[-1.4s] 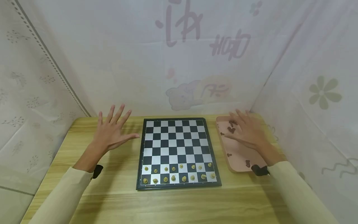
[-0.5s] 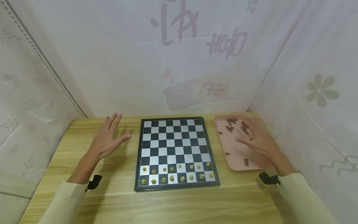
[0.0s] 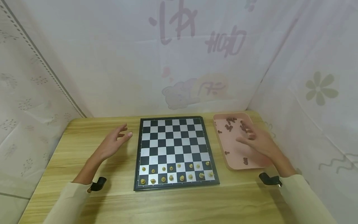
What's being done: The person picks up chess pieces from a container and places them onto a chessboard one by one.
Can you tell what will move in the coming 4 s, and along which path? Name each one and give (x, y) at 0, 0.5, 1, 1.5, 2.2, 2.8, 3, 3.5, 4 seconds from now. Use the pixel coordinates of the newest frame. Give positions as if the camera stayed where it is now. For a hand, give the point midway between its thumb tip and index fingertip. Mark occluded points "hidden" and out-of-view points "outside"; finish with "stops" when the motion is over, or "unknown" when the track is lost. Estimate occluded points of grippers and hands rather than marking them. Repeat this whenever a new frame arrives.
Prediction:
dark brown chess knight: (246, 161) (246, 161) (246, 161) (246, 161) (246, 160) (241, 157) (239, 155) (237, 153) (237, 152)
left hand: (135, 129) (138, 133) (141, 135) (143, 136) (143, 137) (143, 137) (143, 137) (144, 138) (145, 143)
right hand: (247, 129) (245, 140) (245, 147) (254, 156) (254, 161) (249, 157) (248, 156) (246, 154) (245, 154)

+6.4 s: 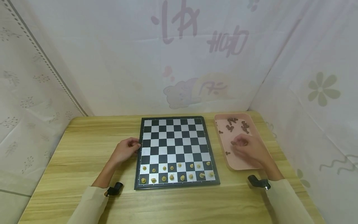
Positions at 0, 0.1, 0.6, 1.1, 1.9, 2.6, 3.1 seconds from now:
dark brown chess knight: (234, 143) (233, 142) (223, 133) (211, 128) (190, 124) (172, 120) (162, 120)
right hand: (241, 146) (239, 144) (230, 135) (217, 129) (195, 125) (177, 121) (167, 120)

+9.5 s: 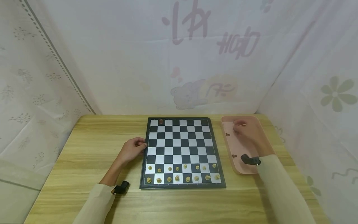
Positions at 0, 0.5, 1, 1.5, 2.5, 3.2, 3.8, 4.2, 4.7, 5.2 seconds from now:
dark brown chess rook: (252, 128) (252, 128) (252, 128) (252, 128) (253, 126) (253, 129) (248, 126) (238, 124) (224, 119) (203, 115)
right hand: (241, 125) (255, 120) (261, 120) (263, 122) (260, 128) (262, 132) (255, 127) (247, 123) (232, 119) (208, 115)

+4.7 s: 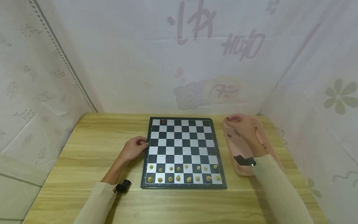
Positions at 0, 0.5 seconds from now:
dark brown chess rook: (226, 120) (205, 115)
right hand: (234, 120) (210, 115)

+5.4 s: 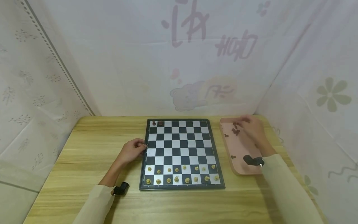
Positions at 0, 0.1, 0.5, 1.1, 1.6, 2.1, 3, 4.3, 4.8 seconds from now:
dark brown chess bishop: (237, 132) (237, 132) (237, 132) (237, 133) (235, 128) (226, 125) (191, 119) (167, 122) (167, 122)
right hand: (246, 120) (247, 122) (247, 129) (245, 132) (243, 129) (232, 122) (197, 119) (172, 122) (172, 123)

